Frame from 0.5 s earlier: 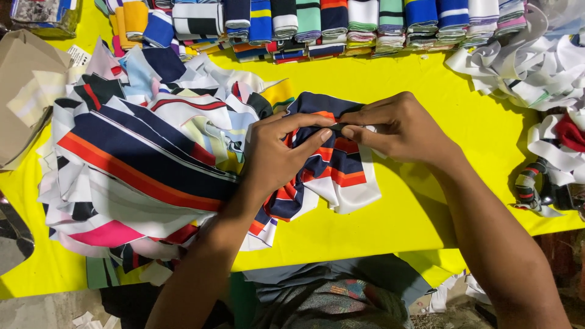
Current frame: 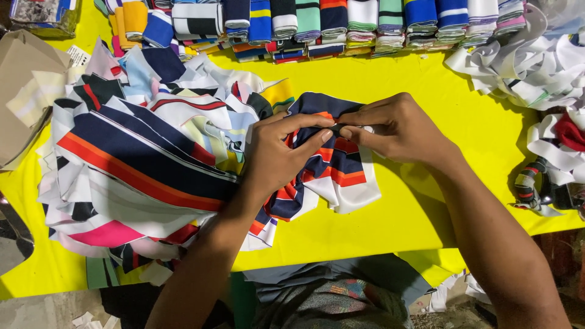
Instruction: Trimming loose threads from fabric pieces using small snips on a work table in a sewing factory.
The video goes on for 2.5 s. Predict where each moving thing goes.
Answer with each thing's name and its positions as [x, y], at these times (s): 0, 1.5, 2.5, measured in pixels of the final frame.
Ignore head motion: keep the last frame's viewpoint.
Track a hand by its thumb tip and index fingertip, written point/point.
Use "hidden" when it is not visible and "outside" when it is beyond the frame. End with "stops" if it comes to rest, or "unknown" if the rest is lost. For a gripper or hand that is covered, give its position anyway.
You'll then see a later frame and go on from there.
small black thread snips: [346, 129] [357, 118] [370, 112]
left hand: [327, 131]/[332, 121] [314, 119]/[316, 89] [327, 135]/[312, 134]
right hand: [345, 129]/[331, 122] [360, 120]/[341, 111] [348, 133]/[353, 131]

